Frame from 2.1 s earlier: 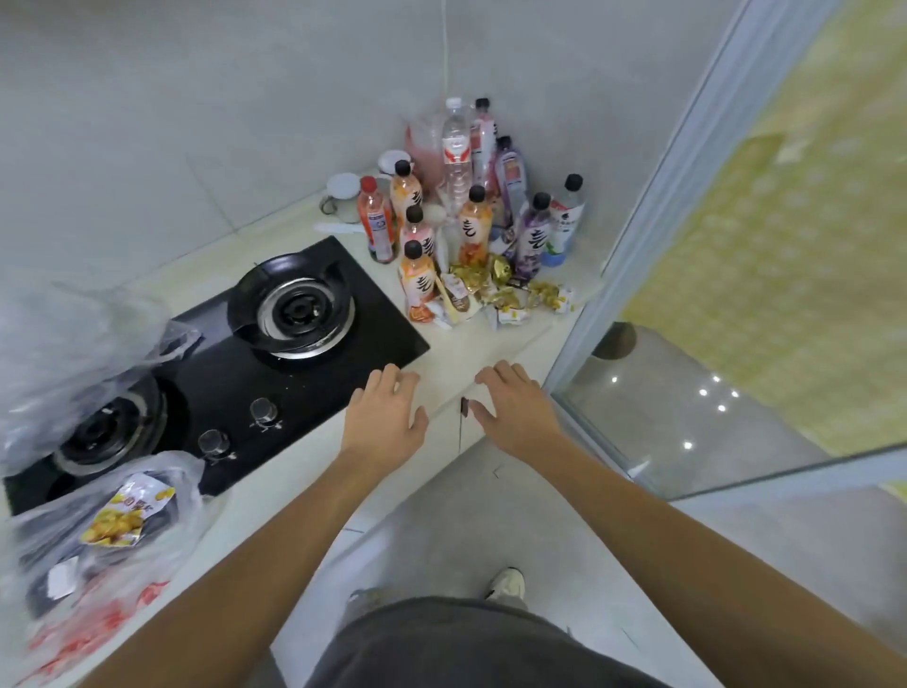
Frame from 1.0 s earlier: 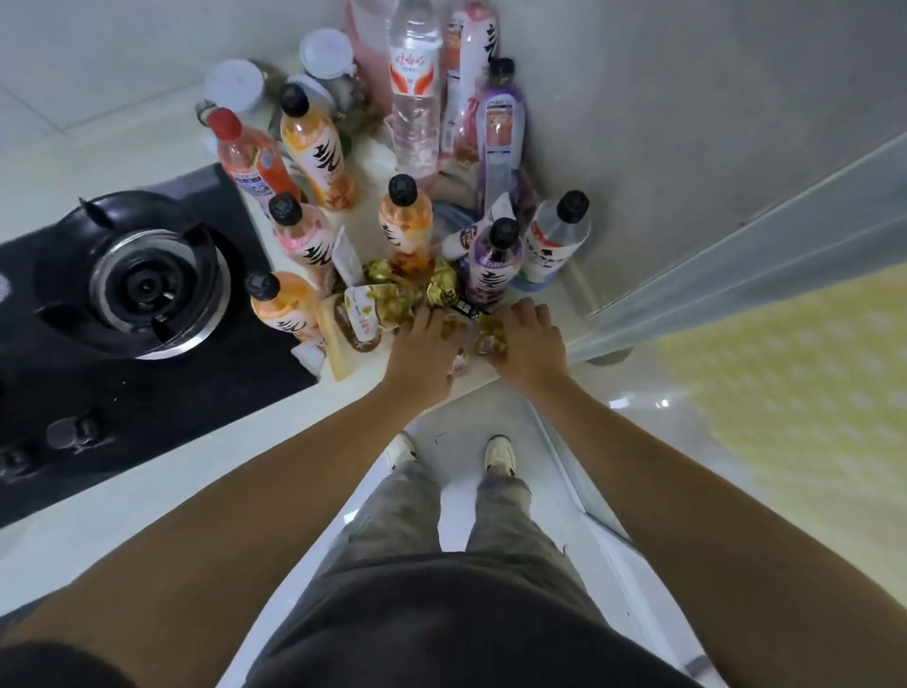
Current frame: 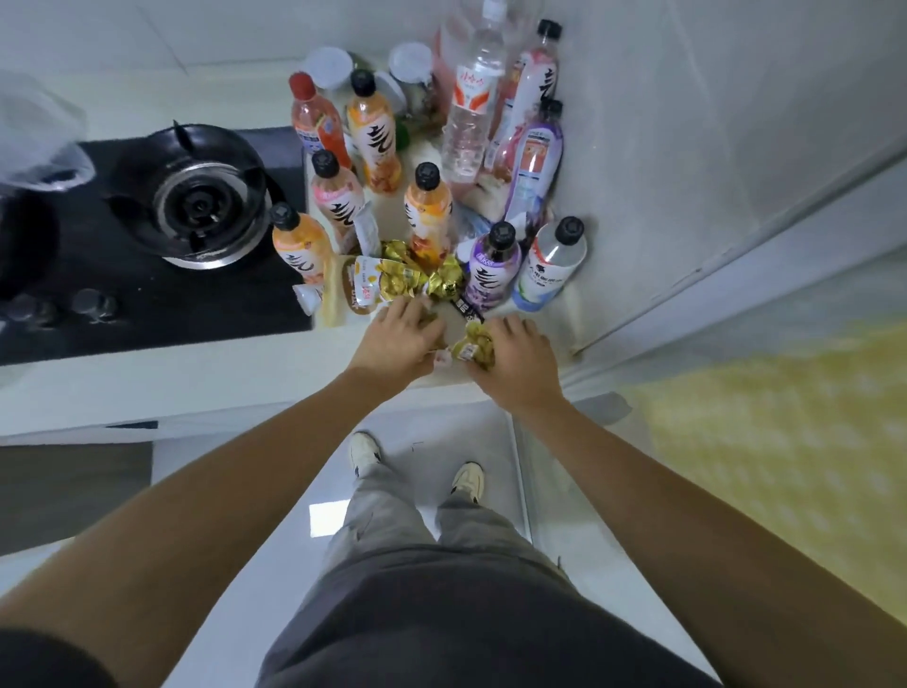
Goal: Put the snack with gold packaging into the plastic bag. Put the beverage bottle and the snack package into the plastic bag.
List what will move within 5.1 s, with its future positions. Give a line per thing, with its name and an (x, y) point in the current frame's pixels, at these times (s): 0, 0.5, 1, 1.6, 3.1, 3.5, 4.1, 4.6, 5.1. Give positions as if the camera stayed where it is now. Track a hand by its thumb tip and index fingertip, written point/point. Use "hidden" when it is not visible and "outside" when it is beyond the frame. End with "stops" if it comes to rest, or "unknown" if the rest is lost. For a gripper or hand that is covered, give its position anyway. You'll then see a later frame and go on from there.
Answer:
gold and white snack packet: (437, 345) (201, 395) outside outside outside stops
gold and white snack packet: (475, 345) (258, 367) outside outside outside stops
orange drink bottle with black cap: (302, 245) (302, 245) (302, 245) (302, 245) (302, 245) (302, 245) (316, 254) (234, 245) (180, 269)
pink drink bottle with black cap: (339, 194) (339, 194) (339, 194) (339, 194) (339, 194) (339, 194) (336, 191) (260, 174) (238, 208)
left hand: (414, 369)/(421, 337) (202, 408)/(182, 394) outside outside (75, 358)/(95, 327) (213, 298)/(215, 265) (299, 226)/(287, 199) (202, 200)/(185, 197) (142, 223)/(130, 227)
right hand: (468, 358)/(493, 340) (242, 392)/(268, 356) outside outside (113, 375)/(138, 346) (280, 310)/(294, 294) (306, 168)/(326, 153) (213, 131)/(238, 126) (186, 170)/(213, 158)

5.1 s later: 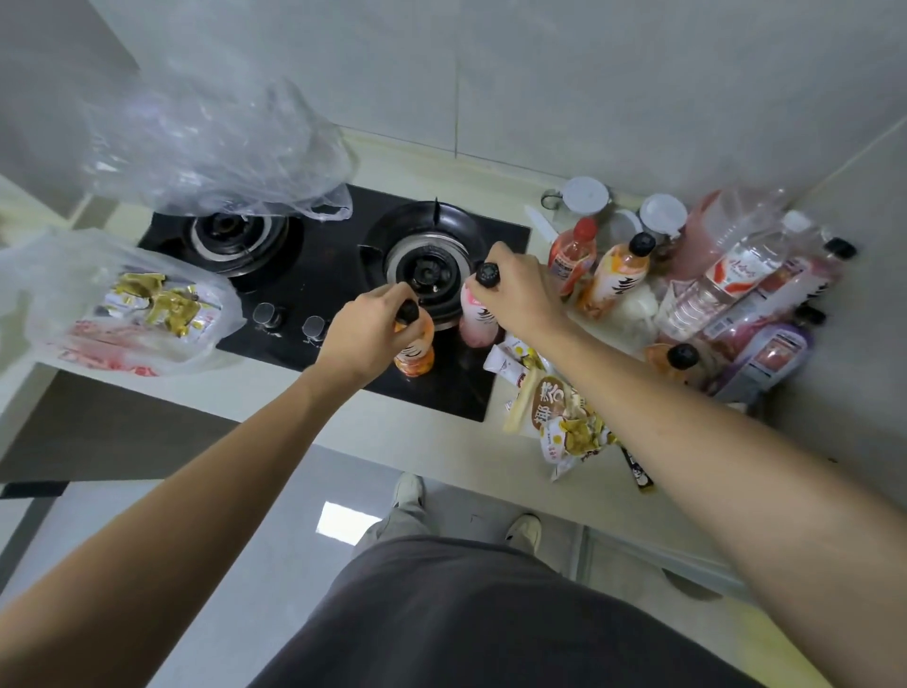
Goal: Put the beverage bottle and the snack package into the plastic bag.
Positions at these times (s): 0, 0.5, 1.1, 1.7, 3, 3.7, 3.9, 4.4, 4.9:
beige snack pouch with brown logo: (537, 401) (537, 401) (550, 402) (526, 371) (102, 330) (166, 312) (168, 328) (132, 294) (132, 294)
gold and white snack packet: (571, 434) (571, 434) (559, 450) (566, 394) (161, 304) (179, 302) stops
left hand: (426, 317)/(412, 313) (450, 331)/(439, 317) (548, 415)/(539, 363) (521, 364)/(517, 365) (6, 322)/(10, 326) (73, 287)/(63, 253) (62, 287)/(68, 259) (213, 362)/(229, 332) (418, 451)/(434, 416)
right hand: (471, 278)/(495, 274) (518, 307)/(530, 309) (574, 474)/(573, 432) (563, 412)/(586, 388) (122, 314)/(138, 300) (144, 301)/(158, 285) (132, 303)/(149, 289) (257, 392)/(285, 377) (474, 500)/(505, 484)

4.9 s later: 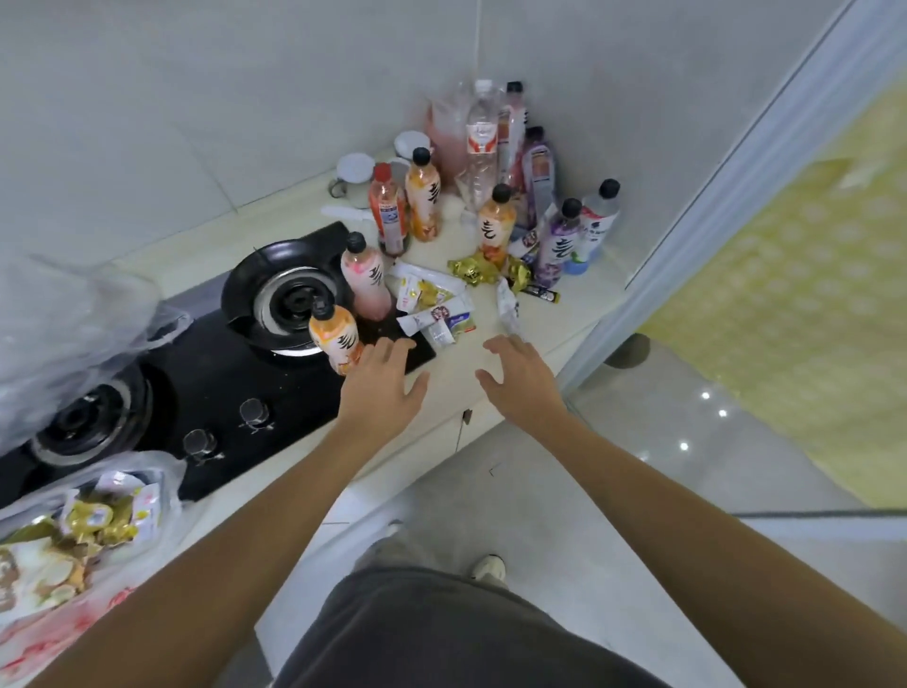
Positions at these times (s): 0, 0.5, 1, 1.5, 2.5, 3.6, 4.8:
white stick packet with brown logo: (429, 315) (459, 303) (454, 314) (432, 247) (97, 658) (21, 539) hidden
white stick packet: (507, 305) (508, 300) (502, 300) (481, 285) (164, 560) (41, 524) hidden
left hand: (421, 376)/(407, 349) (446, 296)/(445, 290) (441, 310)/(432, 301) (436, 257)/(429, 253) (53, 672)/(54, 676) (6, 557)/outside (450, 358)/(436, 332)
right hand: (481, 371)/(487, 347) (506, 317)/(522, 305) (505, 314)/(513, 306) (482, 293)/(500, 290) (159, 576)/(140, 585) (45, 530)/(52, 517) (513, 356)/(510, 320)

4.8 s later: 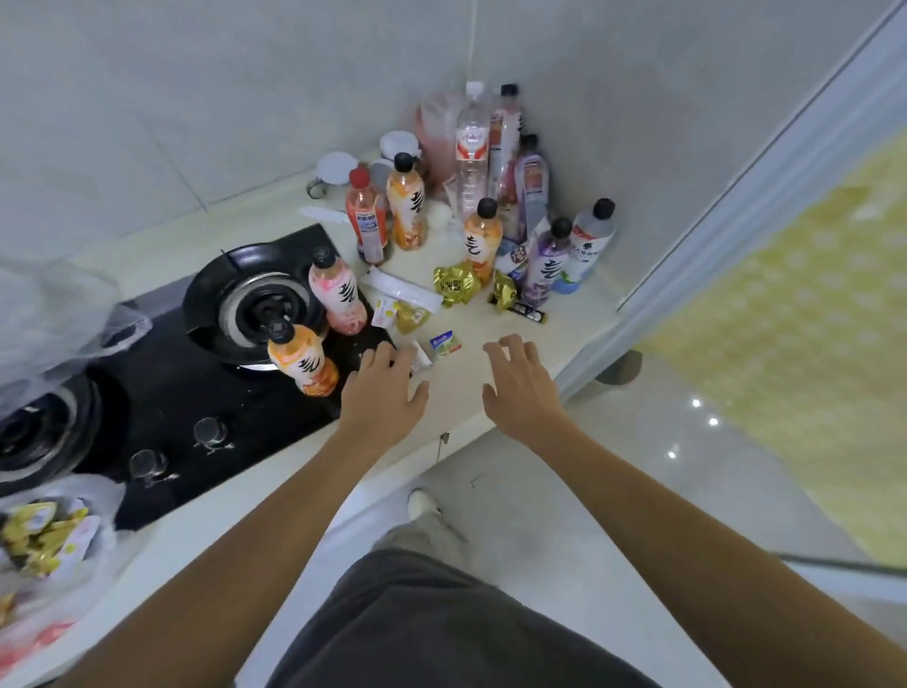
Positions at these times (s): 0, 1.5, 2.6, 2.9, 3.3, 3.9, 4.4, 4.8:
small cup with brown lid: (418, 356) (409, 384) outside outside outside outside stops
gold foil snack packet: (503, 289) (459, 343) outside outside outside outside stops
left hand: (421, 387)/(408, 357) (427, 391)/(408, 380) outside outside outside outside (366, 453)/(356, 413) (456, 370)/(440, 339)
right hand: (491, 386)/(490, 347) (466, 355)/(464, 328) outside outside outside (28, 518)/(72, 478) (413, 444)/(436, 407) (505, 373)/(505, 344)

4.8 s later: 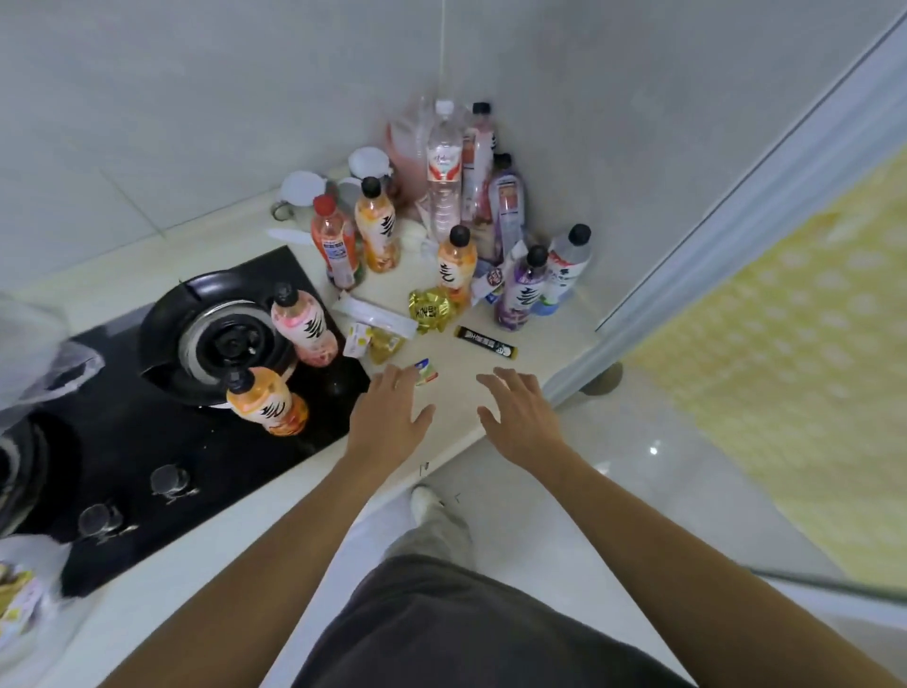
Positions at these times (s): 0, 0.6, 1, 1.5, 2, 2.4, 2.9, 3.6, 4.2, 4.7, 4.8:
small blue candy packet: (424, 372) (431, 375) (363, 456) (234, 610) outside outside outside outside stops
black stick sachet: (486, 342) (478, 337) (478, 362) (366, 449) outside outside outside outside stops
left hand: (431, 407)/(414, 374) (433, 383)/(431, 369) (433, 391)/(426, 378) (331, 506)/(316, 489) outside outside outside outside (305, 517)/(301, 482) (397, 381)/(389, 350) (401, 359)/(395, 330)
right hand: (482, 408)/(482, 376) (496, 373)/(485, 349) (493, 365)/(487, 366) (378, 454)/(373, 450) outside outside outside outside/(8, 630) (375, 494)/(380, 468) (449, 371)/(447, 332) (445, 357)/(436, 318)

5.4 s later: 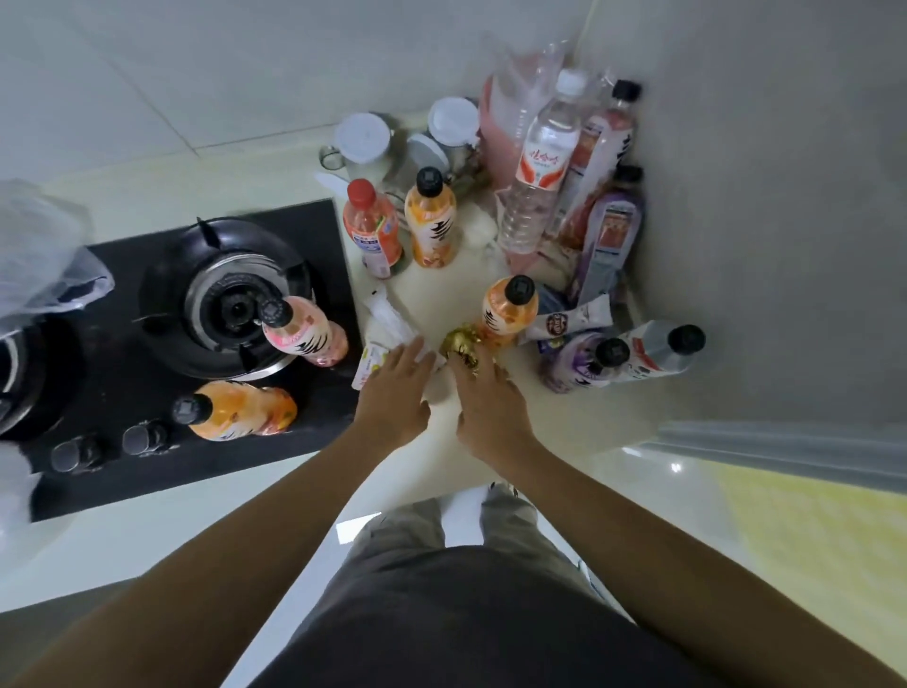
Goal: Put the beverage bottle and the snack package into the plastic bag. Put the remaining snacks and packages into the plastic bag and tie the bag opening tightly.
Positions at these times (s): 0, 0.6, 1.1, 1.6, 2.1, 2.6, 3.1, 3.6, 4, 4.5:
gold and white snack packet: (374, 363) (401, 395) (415, 408) (421, 437) (216, 605) outside outside outside outside outside
gold foil snack packet: (462, 345) (466, 380) (486, 415) (485, 429) (245, 570) outside outside outside outside outside
left hand: (426, 404)/(431, 353) (402, 435)/(403, 395) (411, 456)/(415, 422) (412, 470)/(417, 444) (243, 622)/(226, 609) outside outside outside outside outside
right hand: (466, 420)/(457, 356) (479, 427)/(464, 378) (496, 445)/(479, 396) (503, 442)/(481, 409) (273, 583)/(223, 558) outside outside outside outside outside

